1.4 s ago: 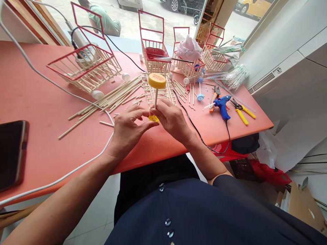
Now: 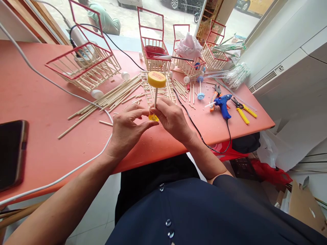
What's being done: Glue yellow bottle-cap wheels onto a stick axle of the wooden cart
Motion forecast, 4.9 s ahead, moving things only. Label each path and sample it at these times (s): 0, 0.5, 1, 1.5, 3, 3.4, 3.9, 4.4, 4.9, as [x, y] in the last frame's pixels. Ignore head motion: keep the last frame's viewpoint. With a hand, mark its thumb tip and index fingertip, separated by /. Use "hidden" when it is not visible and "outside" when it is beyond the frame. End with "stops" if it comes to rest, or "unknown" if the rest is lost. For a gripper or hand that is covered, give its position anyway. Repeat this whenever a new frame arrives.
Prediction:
stick axle with yellow bottle-cap wheels: [156, 97] [157, 97] [156, 98] [156, 98] [156, 98] [156, 98] [156, 98] [156, 98] [154, 79]
left hand: [156, 119]/[154, 114] [156, 119]/[153, 114] [157, 119]/[155, 114] [158, 118]/[154, 114] [157, 119]/[154, 115] [157, 119]/[154, 115] [158, 118]/[154, 116] [158, 117]/[155, 114] [156, 107]/[153, 104]
right hand: [150, 108]/[154, 116] [150, 108]/[154, 116] [150, 108]/[154, 116] [151, 108]/[154, 116] [150, 108]/[154, 116] [150, 108]/[155, 117] [151, 108]/[155, 116] [151, 107]/[156, 115] [148, 91]/[154, 103]

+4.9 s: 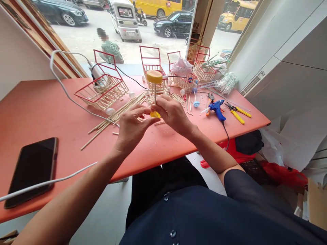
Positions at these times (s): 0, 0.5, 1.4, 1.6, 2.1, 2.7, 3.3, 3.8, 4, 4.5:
stick axle with yellow bottle-cap wheels: [155, 94] [152, 89] [154, 102] stops
right hand: [151, 104]/[156, 112] [148, 98]/[156, 106] [151, 108]/[155, 115] stops

